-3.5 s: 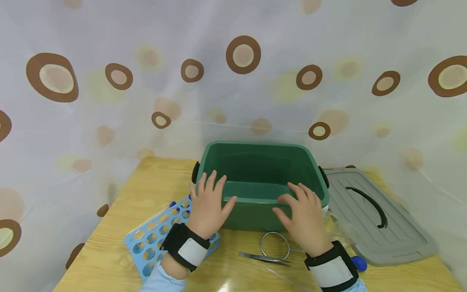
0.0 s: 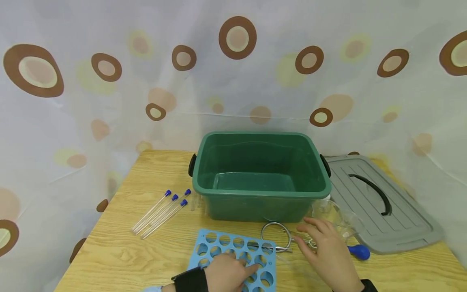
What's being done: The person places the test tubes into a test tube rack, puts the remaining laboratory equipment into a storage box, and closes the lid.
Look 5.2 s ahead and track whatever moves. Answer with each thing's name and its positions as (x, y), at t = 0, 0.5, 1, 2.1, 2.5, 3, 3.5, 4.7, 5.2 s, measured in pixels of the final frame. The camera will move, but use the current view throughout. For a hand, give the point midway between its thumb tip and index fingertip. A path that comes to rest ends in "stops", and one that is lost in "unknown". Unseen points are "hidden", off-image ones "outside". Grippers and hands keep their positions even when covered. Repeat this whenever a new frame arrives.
light blue test tube rack: (233, 263) (252, 259) (258, 257) stops
clear test tube with blue cap: (151, 212) (151, 212) (151, 212) (167, 190) (145, 177) (146, 174) (175, 174) (218, 216) (218, 217)
left hand: (258, 269) (276, 260) (264, 235) (172, 192) (158, 166) (145, 148) (179, 149) (224, 195) (223, 197)
right hand: (298, 231) (282, 263) (287, 263) stops

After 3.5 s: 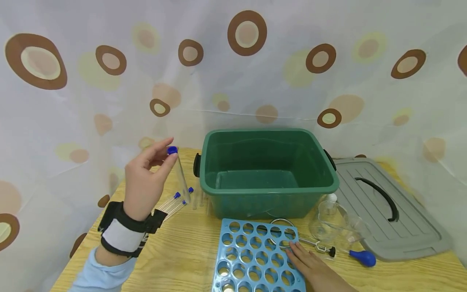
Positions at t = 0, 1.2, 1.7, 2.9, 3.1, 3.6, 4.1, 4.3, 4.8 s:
clear test tube with blue cap: (180, 175) (222, 218) (222, 219) (224, 228) (224, 227) (223, 226) (228, 224) stops
clear test tube with blue cap: (167, 204) (167, 204) (167, 204) (167, 204) (167, 204) (167, 204) (167, 204) (167, 204) (175, 199)
left hand: (184, 148) (228, 196) (228, 198) (230, 208) (230, 207) (227, 205) (184, 185) (182, 186) (179, 196)

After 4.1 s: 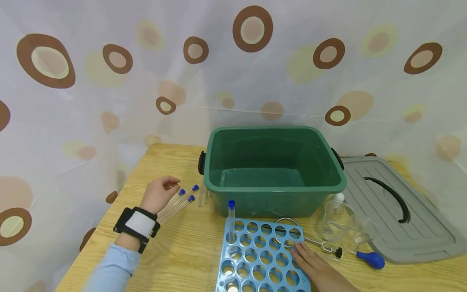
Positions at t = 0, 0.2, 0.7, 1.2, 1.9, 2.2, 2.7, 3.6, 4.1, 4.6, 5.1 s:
clear test tube with blue cap: (168, 205) (168, 205) (177, 197) (164, 181) (148, 175) (155, 167) (172, 156) (223, 172) (244, 192) (248, 209) (248, 221)
left hand: (189, 183) (187, 183) (184, 194) (172, 177) (156, 149) (157, 139) (175, 128) (234, 142) (254, 166) (257, 187) (258, 201)

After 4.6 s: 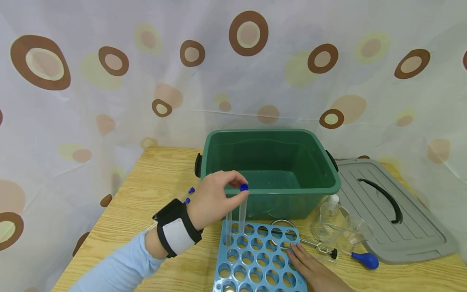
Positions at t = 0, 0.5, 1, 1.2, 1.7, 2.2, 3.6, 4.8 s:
clear test tube with blue cap: (243, 210) (243, 223) (243, 227) (244, 228) (244, 230) (242, 230) (249, 230) (249, 230)
clear test tube with blue cap: (187, 195) (187, 195) (187, 195) (187, 195) (187, 195) (187, 195) (184, 197) (163, 184)
left hand: (252, 189) (253, 203) (253, 207) (252, 209) (253, 211) (251, 210) (195, 183) (178, 170)

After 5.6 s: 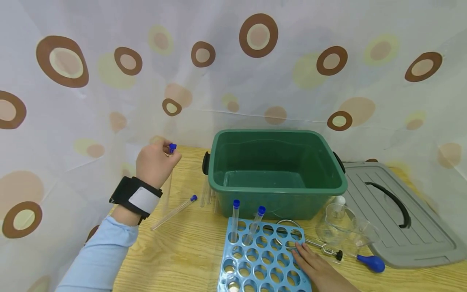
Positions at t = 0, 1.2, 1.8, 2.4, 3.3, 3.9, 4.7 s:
clear test tube with blue cap: (169, 180) (257, 174) (285, 200) (277, 217) (268, 226) (267, 228) (267, 232)
left hand: (181, 150) (268, 147) (299, 177) (290, 198) (281, 209) stops
right hand: (296, 265) (305, 273) stops

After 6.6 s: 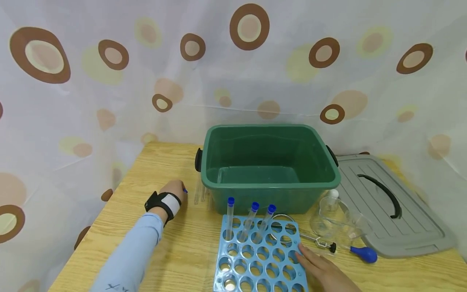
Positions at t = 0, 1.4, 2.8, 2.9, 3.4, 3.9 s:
clear test tube with blue cap: (182, 194) (169, 174) (278, 178) (285, 181) (294, 204) (288, 220)
left hand: (192, 191) (173, 144) (286, 153) (295, 157) (306, 183) (298, 197)

